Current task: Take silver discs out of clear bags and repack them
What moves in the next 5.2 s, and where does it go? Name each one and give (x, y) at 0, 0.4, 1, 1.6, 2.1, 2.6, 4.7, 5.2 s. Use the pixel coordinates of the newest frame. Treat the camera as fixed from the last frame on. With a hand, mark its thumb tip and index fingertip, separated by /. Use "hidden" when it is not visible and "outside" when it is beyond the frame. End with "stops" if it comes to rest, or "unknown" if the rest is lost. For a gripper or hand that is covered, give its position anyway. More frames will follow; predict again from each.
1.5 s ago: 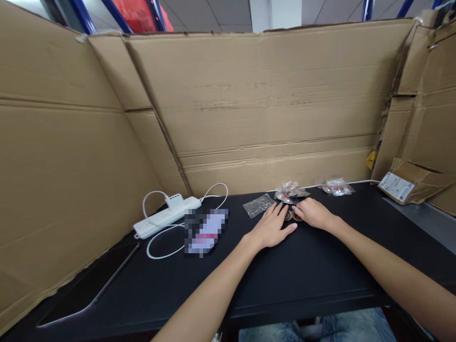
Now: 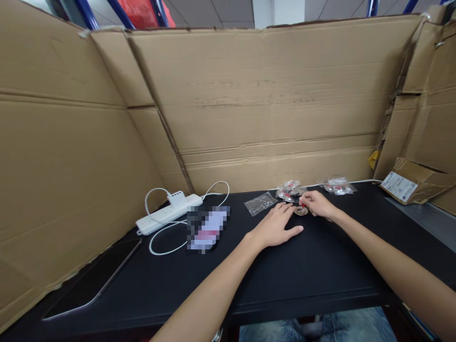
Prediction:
silver metal disc: hidden (288, 214) (286, 215) (285, 208) (287, 207) (282, 209) (283, 205) (281, 208)
silver metal disc: (301, 211) (301, 211) (299, 210) (291, 210) (291, 206) (297, 199) stops
left hand: (303, 229)/(301, 209) (292, 220)/(292, 209) (291, 219)/(289, 209) (289, 207)/(290, 204) (292, 205)/(292, 200) (284, 205)/(283, 204) (285, 206)/(282, 206) (283, 208)/(281, 207)
right hand: (300, 198)/(301, 206) (313, 201)/(311, 205) (301, 210)/(300, 210) (290, 210)/(295, 207) (289, 206)/(294, 207) (294, 198)/(295, 201) (295, 200)/(299, 198) (296, 199)/(300, 199)

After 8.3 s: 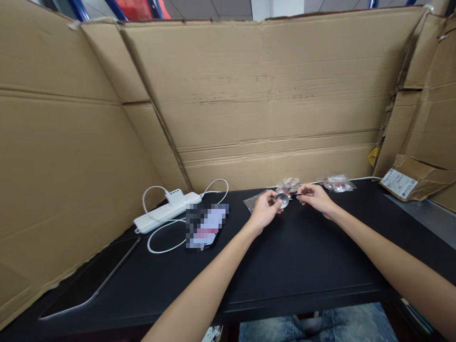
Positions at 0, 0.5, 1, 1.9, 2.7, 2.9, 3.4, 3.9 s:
silver metal disc: (299, 194) (296, 198) (295, 200) (295, 210) stops
small red plastic piece: hidden hidden hidden hidden (307, 203) (308, 202) (308, 206) (303, 191)
right hand: (296, 197)/(300, 195) (294, 200)/(296, 197) (293, 202)/(294, 198) (296, 207)/(296, 205) (312, 201)/(313, 204) (313, 205)/(313, 205) (311, 207)/(309, 207) (302, 192)/(303, 192)

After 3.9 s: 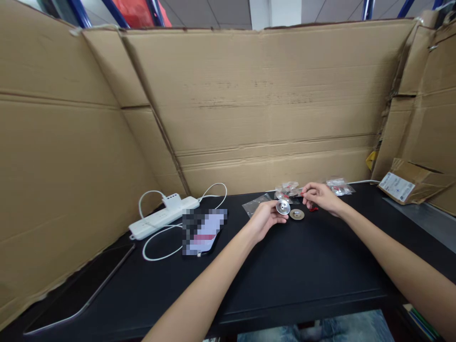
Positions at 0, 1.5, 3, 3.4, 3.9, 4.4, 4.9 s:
small red plastic piece: (302, 195) (289, 204) (295, 203) (291, 202) (289, 204) hidden hidden
left hand: (281, 203)/(286, 206) (286, 202)/(291, 199) (291, 205)/(287, 205) (285, 200)/(287, 202) (287, 206)/(284, 205) stops
right hand: (301, 195)/(302, 195) (290, 205)/(286, 205) (290, 204)/(287, 204) (291, 203)/(288, 200) (289, 204)/(288, 204) stops

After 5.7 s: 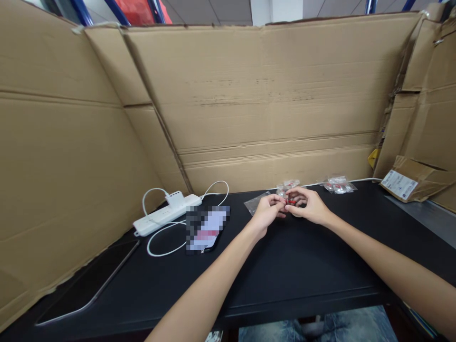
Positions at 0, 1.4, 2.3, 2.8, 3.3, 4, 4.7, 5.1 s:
silver metal disc: (287, 200) (288, 201) (288, 201) (289, 203) (290, 204) (314, 196) stops
small red plastic piece: (291, 201) (286, 202) (287, 203) (291, 203) (290, 204) (306, 201) (317, 198) hidden
left hand: (288, 203)/(286, 203) (285, 203)/(283, 202) (285, 204)/(285, 203) (287, 204)/(285, 203) (283, 204)/(284, 204) (292, 210)/(294, 212) (299, 222)/(303, 213) (294, 215)/(296, 217)
right hand: (286, 209)/(285, 196) (289, 208)/(286, 196) (289, 207)/(293, 201) (291, 203)/(289, 202) (292, 205)/(287, 202) (314, 194)/(313, 192) (321, 195)/(319, 194) (317, 206)/(312, 208)

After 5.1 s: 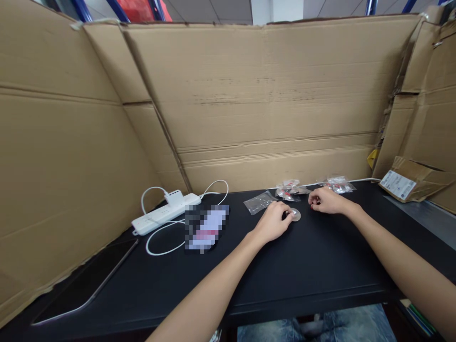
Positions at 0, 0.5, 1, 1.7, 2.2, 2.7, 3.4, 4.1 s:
silver metal disc: (294, 215) (286, 210) (285, 205) (289, 205) (290, 202) (288, 204) (289, 201) (292, 201)
small red plastic piece: (313, 207) (302, 197) (290, 202) (293, 205) (293, 205) (292, 202) (293, 202) hidden
left hand: (294, 214)/(296, 216) (285, 209)/(288, 209) (288, 204)/(286, 204) (290, 206)/(287, 203) (291, 209)/(290, 203) (290, 205)/(286, 203) (291, 205)/(287, 202) (291, 205)/(296, 205)
right hand: (316, 206)/(311, 207) (304, 203)/(302, 204) (290, 204)/(287, 204) (292, 207)/(288, 208) (294, 204)/(291, 209) (289, 205)/(286, 206) (287, 205)/(288, 203) (291, 207)/(291, 203)

